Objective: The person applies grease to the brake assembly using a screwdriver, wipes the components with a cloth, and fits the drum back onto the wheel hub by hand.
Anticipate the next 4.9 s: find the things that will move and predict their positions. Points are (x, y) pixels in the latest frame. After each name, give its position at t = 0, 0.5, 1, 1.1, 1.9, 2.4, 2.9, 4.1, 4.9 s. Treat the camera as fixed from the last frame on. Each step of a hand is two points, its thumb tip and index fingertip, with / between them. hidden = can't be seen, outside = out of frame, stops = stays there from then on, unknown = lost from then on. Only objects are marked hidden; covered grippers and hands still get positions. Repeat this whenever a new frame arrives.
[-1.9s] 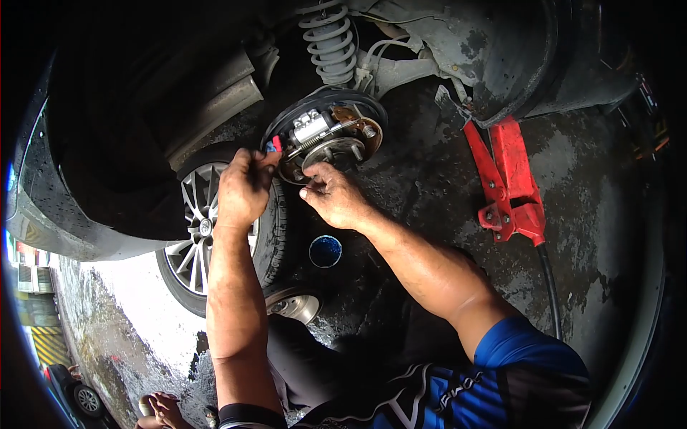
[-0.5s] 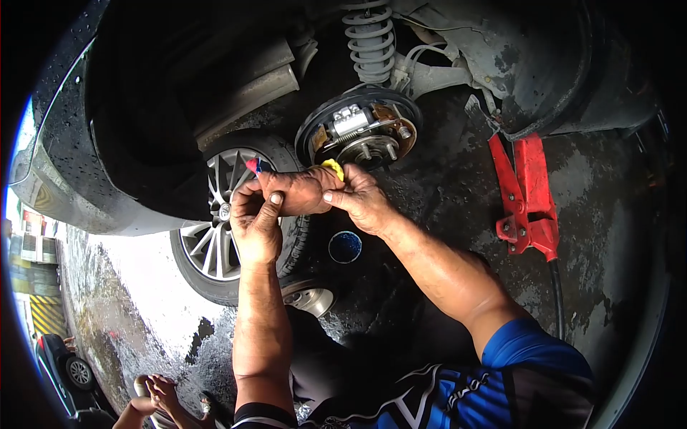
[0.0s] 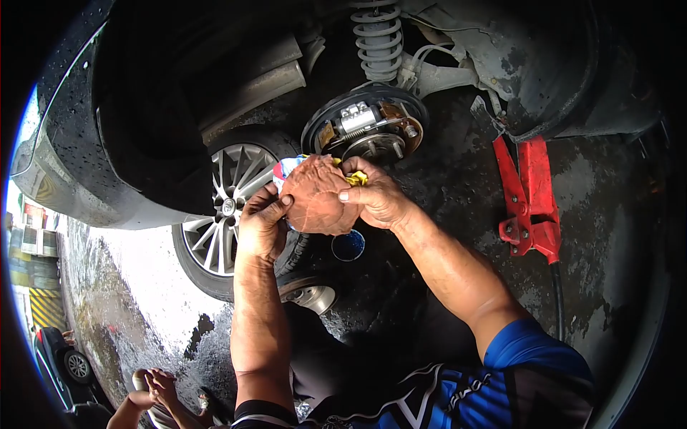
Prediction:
multicolored cloth rag: (319, 194) (311, 192) (317, 199) (319, 200) (322, 204) (313, 176) (330, 198) (326, 181) (326, 176)
left hand: (287, 196)/(286, 179) (306, 191)/(310, 184) (299, 175)/(302, 168) (308, 173)/(307, 170) (304, 177)/(313, 167) (309, 174)/(313, 160) (310, 167)/(322, 159) (328, 122)/(312, 132) (328, 120)/(313, 125)
right hand: (343, 194)/(338, 172) (316, 213)/(317, 188) (328, 186)/(327, 173) (324, 192)/(321, 182) (324, 185)/(322, 178) (322, 190)/(321, 170) (323, 175)/(327, 174) (335, 183)/(335, 164) (350, 173)/(348, 157)

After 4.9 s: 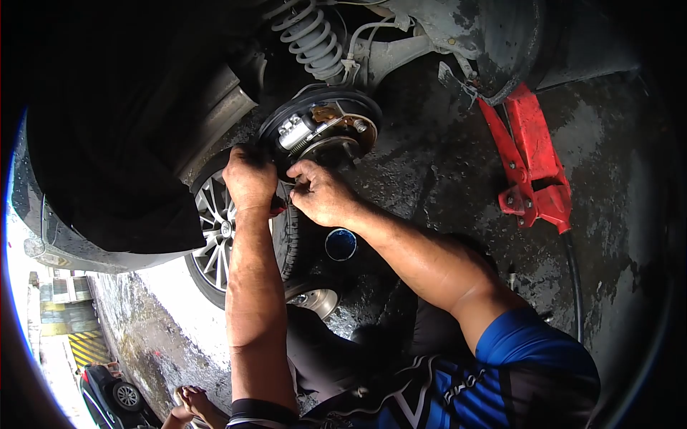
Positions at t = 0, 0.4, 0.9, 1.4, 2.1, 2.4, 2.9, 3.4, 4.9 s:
multicolored cloth rag: (278, 196) (252, 202) (255, 217) (276, 202) (278, 195) (274, 214) (265, 246) (271, 249) (278, 226)
left hand: (265, 144)/(255, 151) (240, 154)/(232, 159) (235, 182)/(232, 184) (263, 154)/(257, 159) (265, 135)/(258, 147) (253, 169)/(247, 172) (237, 229)/(234, 231) (247, 226)/(242, 222) (248, 214)/(244, 214)
right hand: (294, 191)/(292, 174) (299, 187)/(297, 172) (289, 205)/(290, 196) (288, 202)/(289, 191) (293, 195)/(294, 185) (302, 195)/(301, 188) (288, 260)/(285, 238) (284, 194)/(262, 171) (309, 226)/(304, 214)

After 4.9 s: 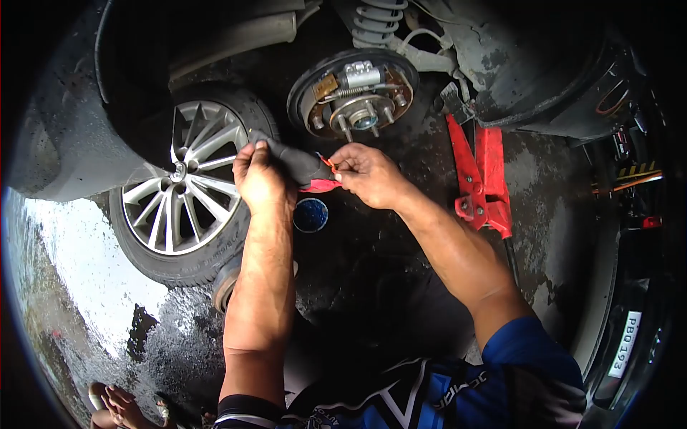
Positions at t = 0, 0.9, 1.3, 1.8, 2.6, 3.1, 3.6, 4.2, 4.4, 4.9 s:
multicolored cloth rag: (299, 164) (301, 139) (309, 137) (310, 138) (320, 146) (342, 174) (323, 168) (331, 118) (343, 83) (356, 74)
left hand: (265, 140)/(257, 139) (309, 158)/(298, 128) (305, 161)/(316, 133) (297, 141)/(322, 129) (305, 143)/(334, 133) (308, 129)/(327, 126) (312, 112)/(316, 113) (328, 82)/(310, 86) (331, 81)/(308, 83) (327, 83)/(314, 79)
right hand: (340, 172)/(334, 159) (336, 179)/(334, 148) (321, 160)/(315, 143) (321, 162)/(321, 141) (329, 146)/(328, 138) (332, 132)/(326, 126) (318, 138)/(318, 120) (317, 127)/(309, 122) (327, 127)/(321, 119) (344, 122)/(335, 111)

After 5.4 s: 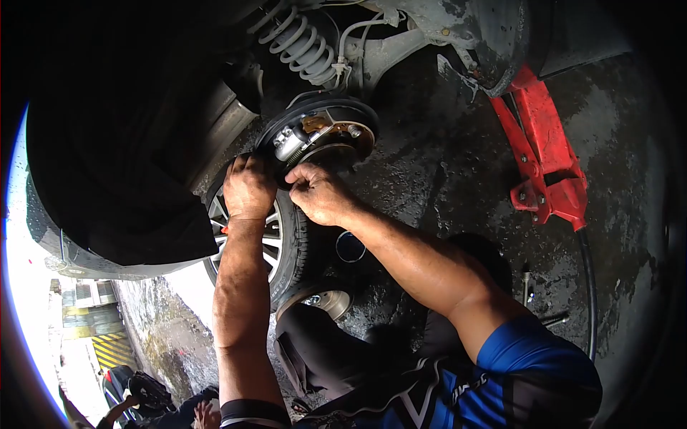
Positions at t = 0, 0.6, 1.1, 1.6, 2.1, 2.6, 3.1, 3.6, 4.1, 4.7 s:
multicolored cloth rag: (263, 159) (240, 248) (236, 330) (237, 300) stops
round metal brake drum: (318, 302) (318, 302) (318, 302) (301, 309) (316, 308) (348, 298) (333, 266) (300, 212) (306, 197) (302, 190)
left hand: (265, 163)/(261, 161) (212, 218)/(216, 220) (212, 313)/(215, 314) (219, 302)/(230, 308) (314, 326)/(313, 315) (300, 288)/(325, 287) (283, 251)/(291, 219) (248, 207)/(273, 190) (251, 194)/(270, 181) (248, 179)/(254, 176)
right hand: (294, 190)/(290, 179) (298, 210)/(297, 201) (318, 269)/(320, 256) (318, 283)/(336, 273) (322, 269)/(336, 270) (399, 267)/(395, 268) (452, 189)/(429, 181) (352, 128)/(358, 122) (346, 120)/(356, 117) (354, 114)/(364, 115)

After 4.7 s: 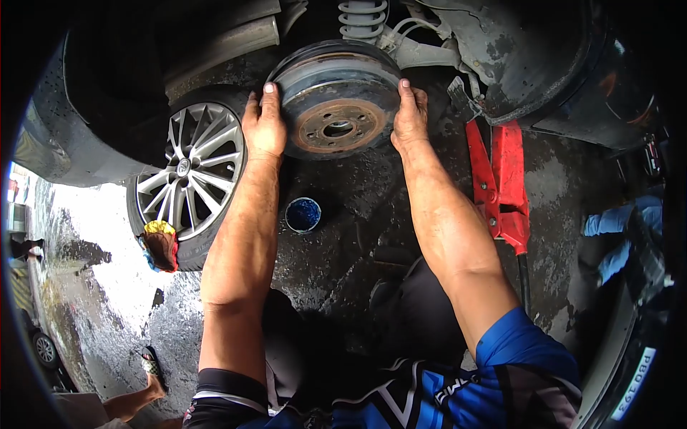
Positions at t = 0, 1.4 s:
left hand: (270, 81)/(259, 90) (273, 102)/(259, 94)

